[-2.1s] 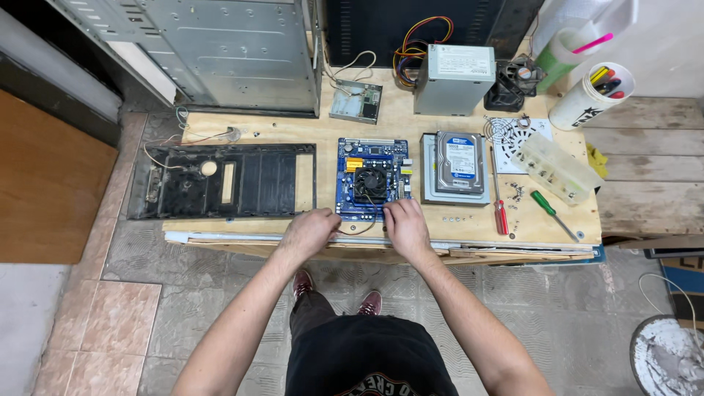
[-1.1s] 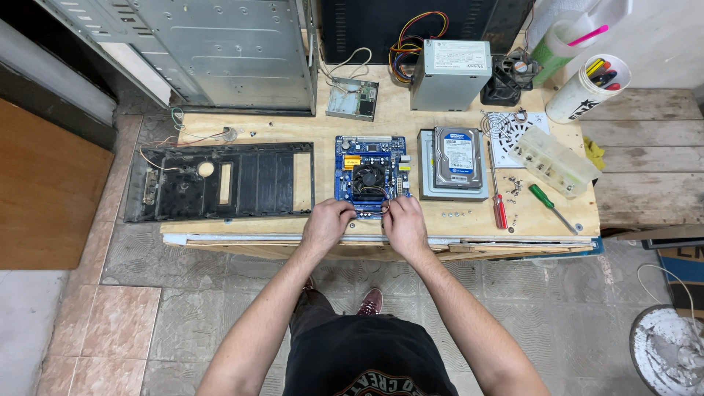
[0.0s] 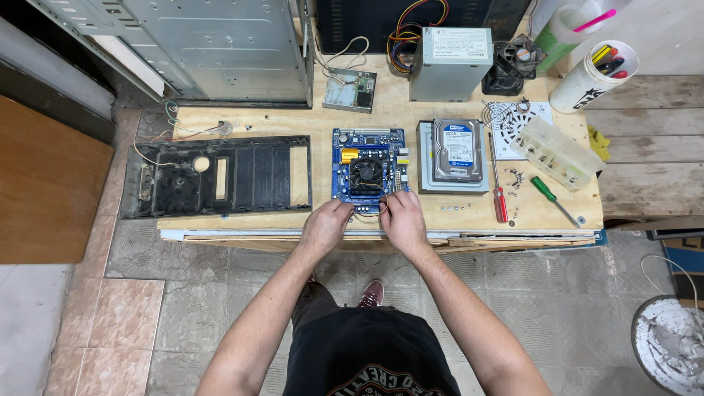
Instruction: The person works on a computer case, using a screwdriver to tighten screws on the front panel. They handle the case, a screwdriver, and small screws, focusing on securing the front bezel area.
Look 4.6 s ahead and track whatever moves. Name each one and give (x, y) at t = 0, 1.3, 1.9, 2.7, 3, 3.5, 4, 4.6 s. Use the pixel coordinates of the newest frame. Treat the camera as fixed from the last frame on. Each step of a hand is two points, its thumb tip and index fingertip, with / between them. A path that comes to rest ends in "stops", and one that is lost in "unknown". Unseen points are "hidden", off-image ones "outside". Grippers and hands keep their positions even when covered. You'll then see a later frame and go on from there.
blue motherboard with CPU fan: (370, 171) (369, 168) (369, 168) (367, 173) (372, 164) (370, 144) (367, 176) (371, 168)
left hand: (351, 212)/(352, 209) (351, 215)/(339, 195) (358, 220)/(342, 181) (347, 162)/(324, 166) (355, 178)/(324, 161) (351, 180)/(324, 150) (354, 181)/(342, 177) (356, 174)/(347, 175)
right hand: (382, 204)/(382, 203) (404, 212)/(406, 199) (400, 214)/(402, 199) (408, 200)/(413, 191) (405, 209)/(416, 189) (409, 198)/(421, 174) (404, 209)/(405, 200) (391, 215)/(391, 195)

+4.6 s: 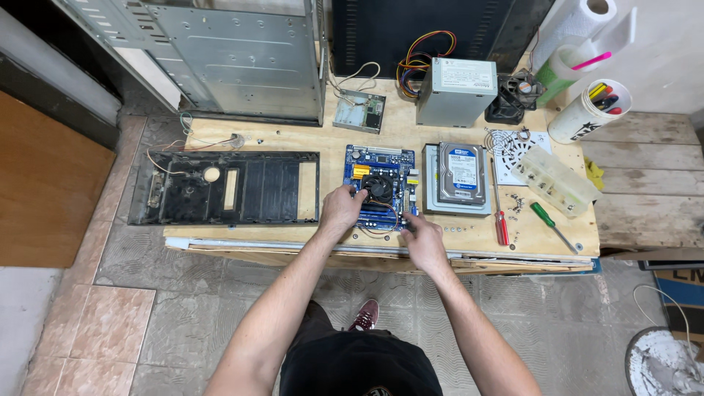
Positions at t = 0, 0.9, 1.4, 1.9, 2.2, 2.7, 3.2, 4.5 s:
left hand: (365, 192)/(355, 192) (342, 210)/(325, 191) (326, 208)/(326, 194) (326, 208)/(328, 197) (326, 207)/(328, 196) (326, 207)/(328, 197) (325, 207)/(328, 197) (189, 190)/(191, 183)
right hand: (399, 234)/(399, 214) (437, 213)/(444, 191) (442, 216)/(446, 192) (443, 216)/(446, 192) (442, 216)/(446, 193) (442, 218)/(446, 194) (441, 218)/(445, 194) (253, 204)/(257, 195)

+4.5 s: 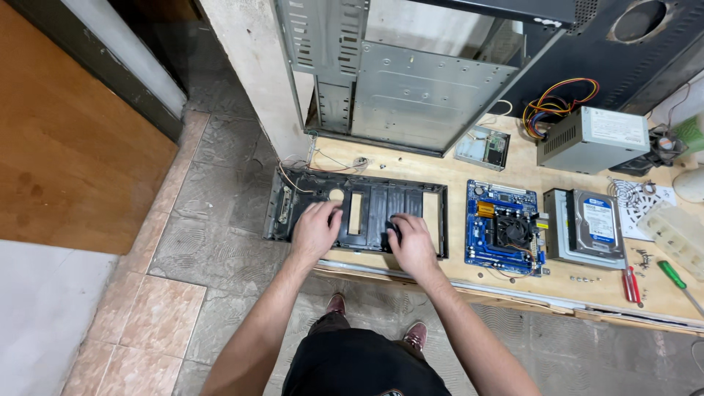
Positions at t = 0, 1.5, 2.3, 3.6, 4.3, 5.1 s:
round power button assembly with wires: (361, 164) (341, 191) (342, 192) (345, 195) (347, 194) hidden
left hand: (340, 212)/(341, 205) (337, 191)/(340, 190) (336, 194)/(335, 192) (340, 196)/(342, 194) (346, 200)/(345, 200) (359, 210)/(367, 188)

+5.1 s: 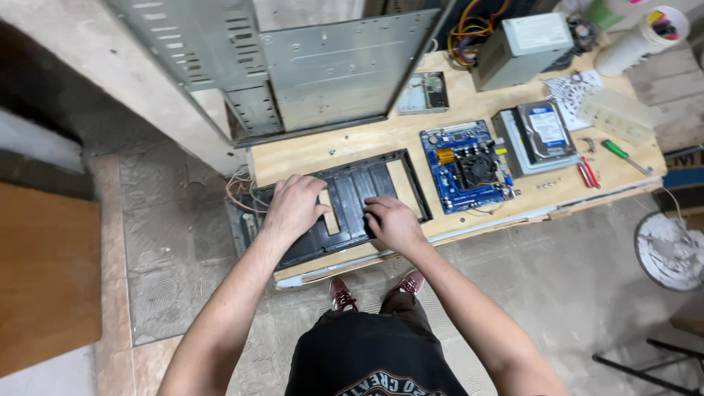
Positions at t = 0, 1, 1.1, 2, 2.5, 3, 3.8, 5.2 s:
red-handled screwdriver: (582, 164) (582, 164) (582, 164) (582, 164) (583, 162) (623, 150) (457, 163) (383, 159)
left hand: (326, 212)/(325, 186) (530, 216)/(528, 212) (539, 213)/(537, 207) (561, 184)/(555, 188) (584, 179)/(578, 179) (589, 181)/(592, 175) (454, 177)/(452, 171) (312, 187)/(315, 182)
right hand: (368, 215)/(365, 211) (553, 218)/(551, 212) (563, 214)/(561, 206) (560, 189)/(558, 191) (579, 179)/(580, 177) (619, 166)/(622, 163) (466, 177)/(464, 174) (395, 146)/(405, 131)

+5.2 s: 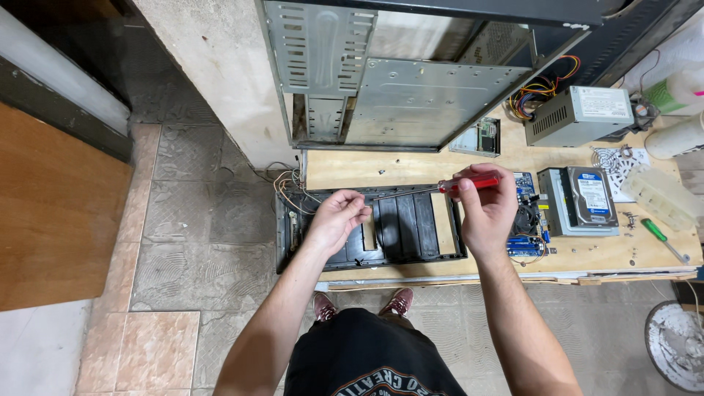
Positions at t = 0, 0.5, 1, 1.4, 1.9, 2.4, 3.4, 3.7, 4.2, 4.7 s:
red-handled screwdriver: (445, 188) (442, 184) (440, 185) (439, 187) (439, 187) (437, 188) (420, 200) (419, 197) (419, 191) (395, 181)
left hand: (361, 198)/(363, 194) (363, 196)/(365, 188) (361, 197)/(362, 187) (361, 197)/(362, 187) (361, 198)/(360, 188) (359, 197)/(359, 187) (354, 198)/(355, 187) (354, 200)/(355, 190) (346, 199)/(349, 190) (331, 207)/(335, 202)
right hand: (463, 179)/(475, 167) (459, 176)/(470, 165) (454, 179)/(467, 167) (453, 181)/(467, 169) (455, 182)/(468, 170) (451, 184)/(464, 172) (429, 205)/(439, 195) (425, 198)/(443, 189) (421, 189)/(430, 181) (397, 174)/(405, 168)

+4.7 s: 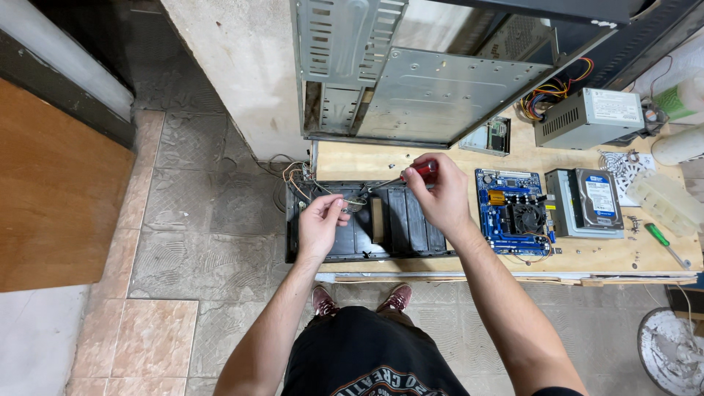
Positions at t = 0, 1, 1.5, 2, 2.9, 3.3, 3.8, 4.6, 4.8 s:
red-handled screwdriver: (407, 176) (398, 174) (395, 167) (393, 171) (396, 183) (398, 179) (393, 186) (390, 180) (389, 180)
small metal screw: (364, 190) (364, 195) (369, 198) (372, 204) (379, 208) (380, 208) (376, 208) stops
left hand: (340, 201)/(343, 196) (351, 211)/(350, 209) stops
right hand: (410, 169)/(418, 164) (398, 175)/(405, 157) (390, 170)/(403, 159) (388, 168)/(403, 155) (397, 185)/(395, 168) (396, 185)/(397, 169) (394, 185)/(397, 180) (390, 182)/(393, 169) (388, 172)/(399, 168)

